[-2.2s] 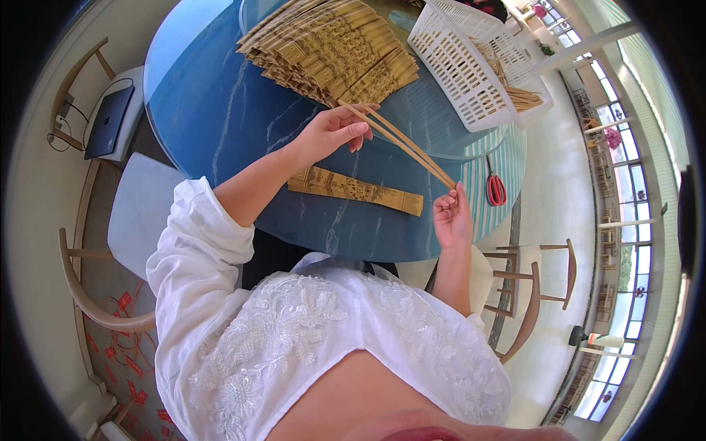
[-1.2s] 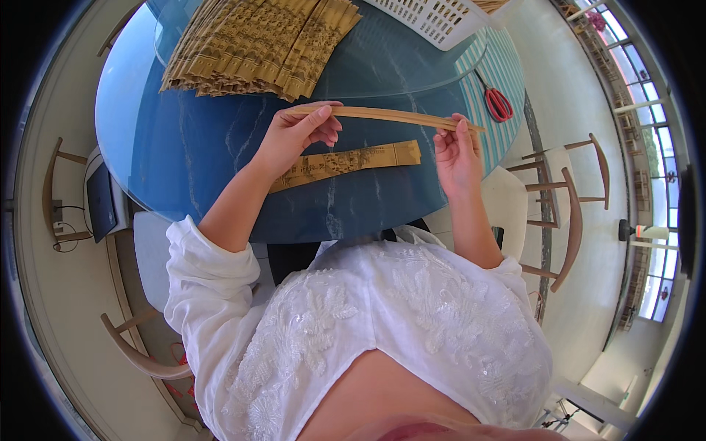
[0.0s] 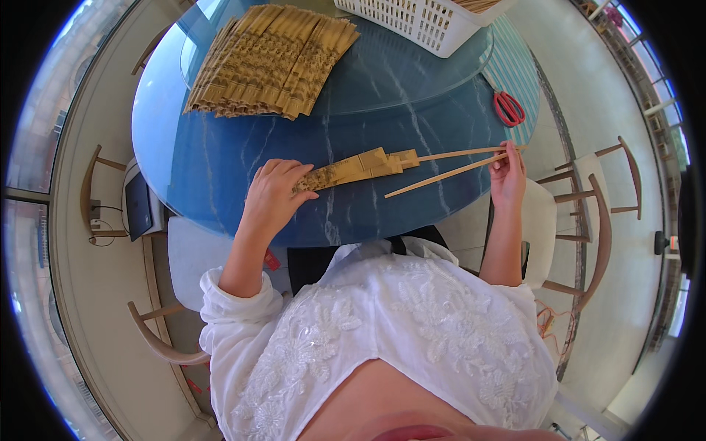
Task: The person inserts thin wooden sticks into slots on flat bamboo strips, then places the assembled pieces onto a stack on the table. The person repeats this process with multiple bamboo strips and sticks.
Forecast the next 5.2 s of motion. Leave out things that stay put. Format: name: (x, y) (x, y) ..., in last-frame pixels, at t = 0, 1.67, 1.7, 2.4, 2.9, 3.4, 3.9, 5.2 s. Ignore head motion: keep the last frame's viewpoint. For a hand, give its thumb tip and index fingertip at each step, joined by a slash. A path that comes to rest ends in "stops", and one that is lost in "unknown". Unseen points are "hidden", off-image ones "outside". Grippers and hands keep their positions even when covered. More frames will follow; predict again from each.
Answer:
wooden chopstick: (456, 153) (443, 151) (438, 152) (422, 153) (408, 151) (406, 143) (400, 146) hidden
wooden chopstick: (447, 174) (424, 179) (419, 180) (399, 183) (368, 194) (401, 197) (393, 214) (431, 146)
left hand: (309, 190)/(310, 166) (375, 162)/(374, 157) (374, 162)/(373, 157) (365, 161)/(360, 159) (362, 154)/(357, 152) (357, 150)/(353, 147) stops
right hand: (513, 143)/(503, 144) (479, 140)/(469, 141) (472, 140)/(462, 142) (460, 138)/(447, 142) (420, 145)/(405, 145) (446, 147)/(438, 132) (422, 159)/(417, 141) (512, 126)/(499, 113)

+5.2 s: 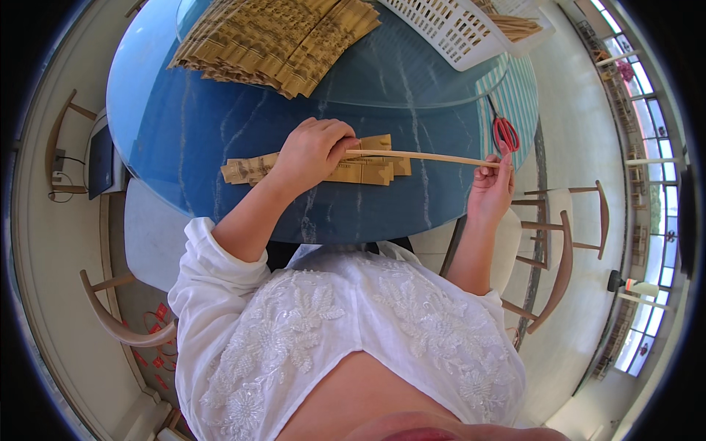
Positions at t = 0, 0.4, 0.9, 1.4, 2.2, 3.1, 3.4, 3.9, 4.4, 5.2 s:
wooden chopstick: (426, 155) (455, 156) (439, 154) (399, 142) (393, 133) hidden hidden hidden hidden hidden
printed tan chopstick sleeve: (309, 158) (309, 158) (311, 160) (305, 154) (301, 150) (380, 136) (387, 128) (391, 124) (388, 122) (378, 77)
left hand: (354, 143)/(348, 140) (353, 142)/(348, 139) (357, 146)/(351, 143) (350, 140)/(345, 137) (344, 133)/(340, 132) (345, 133)/(339, 126) (327, 120)/(326, 117) (323, 113)/(329, 109) (319, 110)/(324, 107) (304, 98)/(312, 91)
right hand: (513, 158)/(502, 141) (535, 164)/(527, 149) (509, 151)/(500, 138) (421, 131)/(414, 121) (419, 142)/(423, 124) (459, 137)/(457, 136) (470, 139)/(466, 138) (468, 139)/(470, 131) (462, 141)/(468, 131) (466, 135)/(469, 124)

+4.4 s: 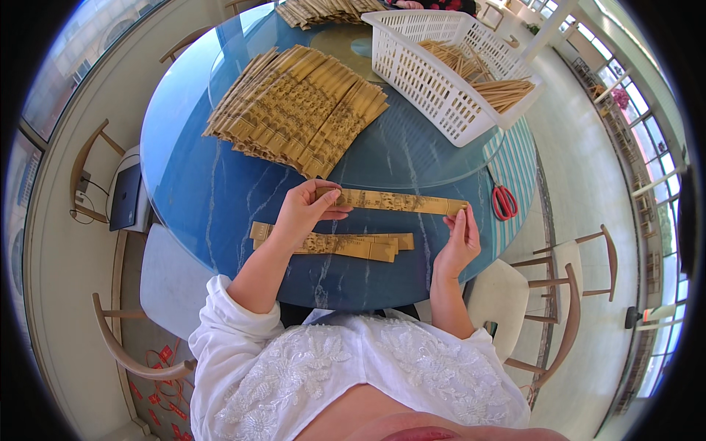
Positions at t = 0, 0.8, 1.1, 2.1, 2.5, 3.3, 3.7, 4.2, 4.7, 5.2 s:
printed tan chopstick sleeve: (395, 202) (385, 163) (248, 60) (239, 82) hidden hidden hidden hidden hidden hidden
left hand: (335, 191)/(340, 188) (323, 181)/(329, 174) (207, 109)/(213, 104) (209, 100)/(213, 126) (344, 258)/(354, 229) (345, 259)/(353, 238) (346, 257)/(354, 237) (346, 253)/(351, 235) (345, 244)/(346, 238) (347, 249)/(348, 240)
right hand: (461, 214)/(467, 204) (465, 208)/(469, 197) (453, 208)/(455, 197) (447, 209)/(448, 199) (479, 173)/(480, 158) (446, 104)/(449, 110) stops

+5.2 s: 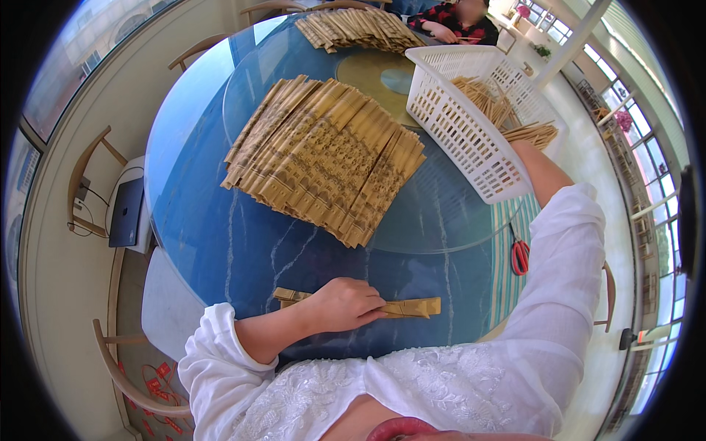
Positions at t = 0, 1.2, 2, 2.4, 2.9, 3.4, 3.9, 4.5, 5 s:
wooden chopstick: hidden hidden hidden (509, 150) (434, 236) (421, 243) (495, 271) (483, 304) (478, 299)
wooden chopstick: hidden hidden hidden (508, 177) (432, 255) (421, 248) (493, 279) (482, 313) (478, 309)
left hand: (380, 315)/(381, 305) (372, 323)/(379, 303) (375, 322)/(381, 299) (385, 270)/(388, 250) (388, 283)/(395, 226) (376, 247)/(388, 245) (387, 289)/(390, 281) (409, 316)/(415, 306) (407, 315)/(412, 307)
right hand: (483, 156)/(481, 159) (480, 154)/(479, 158) (506, 101)/(505, 96) (604, 204)/(601, 187) (520, 238)/(512, 230) (503, 248)/(495, 238) (561, 290)/(553, 285) (546, 301)/(537, 299) (536, 294)/(527, 292)

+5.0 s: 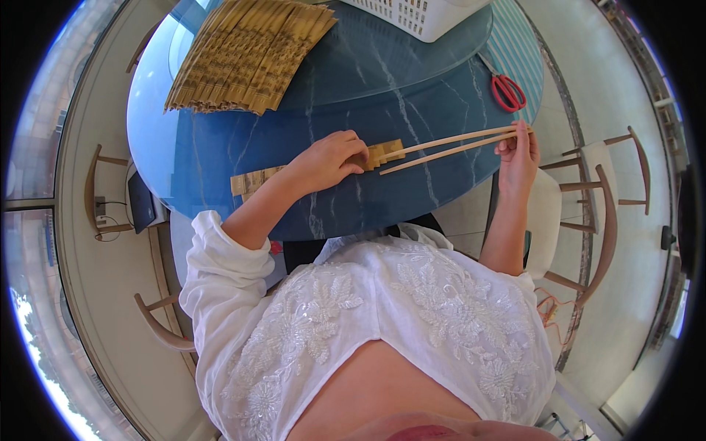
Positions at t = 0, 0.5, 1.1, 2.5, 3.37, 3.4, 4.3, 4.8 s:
printed tan chopstick sleeve: (313, 173) (312, 172) (313, 172) (283, 142) (289, 151) stops
wooden chopstick: (450, 139) (448, 137) (440, 137) (365, 91) (370, 106) (370, 106) (362, 112) (360, 113)
wooden chopstick: (453, 151) (450, 151) (433, 159) (370, 141) (386, 164) (389, 164) (386, 191) (380, 191)
left hand: (360, 169)/(363, 159) (363, 165)/(362, 159) (375, 158)/(370, 152) (309, 114)/(307, 113) (317, 123)/(315, 121) (317, 122)/(315, 121) (324, 121)/(323, 121) (326, 121)/(324, 119)
right hand: (523, 123)/(512, 123) (522, 120)/(510, 119) (499, 118)/(486, 119) (412, 74)/(399, 71) (421, 78)/(407, 81) (422, 77)/(408, 80) (386, 95)/(375, 103) (372, 105)/(367, 113)

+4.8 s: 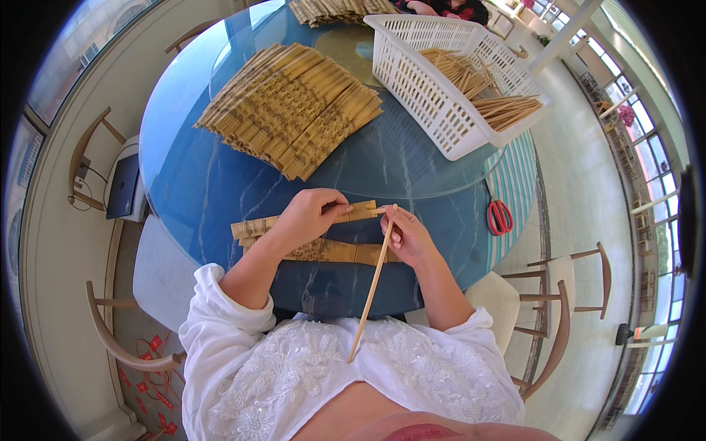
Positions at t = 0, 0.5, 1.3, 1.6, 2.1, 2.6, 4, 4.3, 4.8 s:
printed tan chopstick sleeve: (304, 220) (304, 221) (294, 215) (293, 214) (292, 213) (298, 215) (307, 220) stops
wooden chopstick: (374, 284) (370, 286) (403, 203) (427, 202) (427, 207) (402, 202) (371, 218) (373, 214) hidden
left hand: (348, 209)/(345, 206) (350, 211)/(347, 207) (337, 199)/(333, 196) (335, 198)/(331, 195) (336, 202)/(332, 200) (338, 206)/(336, 204) (350, 214)/(347, 212) stops
right hand: (390, 207)/(383, 212) (383, 210)/(380, 217) (486, 200)/(470, 195) (501, 207)/(487, 204) (505, 208)/(491, 202) (456, 193)/(446, 186) (379, 211)/(367, 207) (381, 214)/(366, 208) (378, 216)/(368, 210)

